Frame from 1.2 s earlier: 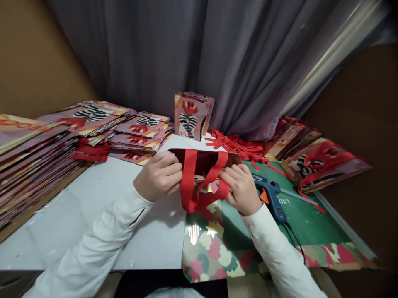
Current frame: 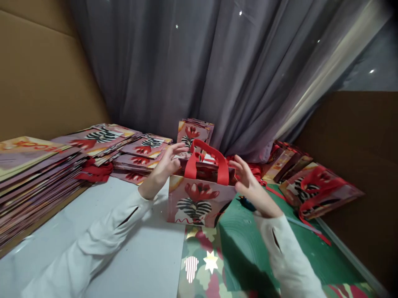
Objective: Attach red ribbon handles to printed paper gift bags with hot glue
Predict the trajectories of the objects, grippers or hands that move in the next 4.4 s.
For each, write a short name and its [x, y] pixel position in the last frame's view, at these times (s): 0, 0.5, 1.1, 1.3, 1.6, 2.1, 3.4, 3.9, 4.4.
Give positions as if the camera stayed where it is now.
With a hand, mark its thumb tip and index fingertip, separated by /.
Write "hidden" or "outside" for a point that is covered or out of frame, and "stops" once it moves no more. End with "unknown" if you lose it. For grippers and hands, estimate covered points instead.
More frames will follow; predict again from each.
zebra-print gift bag with red handles: [200, 197] [196, 218] [198, 263] [198, 265] [195, 266] [185, 248] [194, 274] [196, 284] [201, 283]
left hand: [183, 163]/[186, 148] [195, 185]/[191, 175] [202, 231]/[204, 211] [199, 237]/[199, 221] [195, 236]/[198, 222] [177, 217]/[173, 176] unknown
right hand: [235, 180]/[233, 155] [227, 187]/[225, 184] [242, 169]/[227, 178] [244, 153]/[247, 165] [249, 149]/[245, 163] [243, 205]/[240, 208] outside outside outside

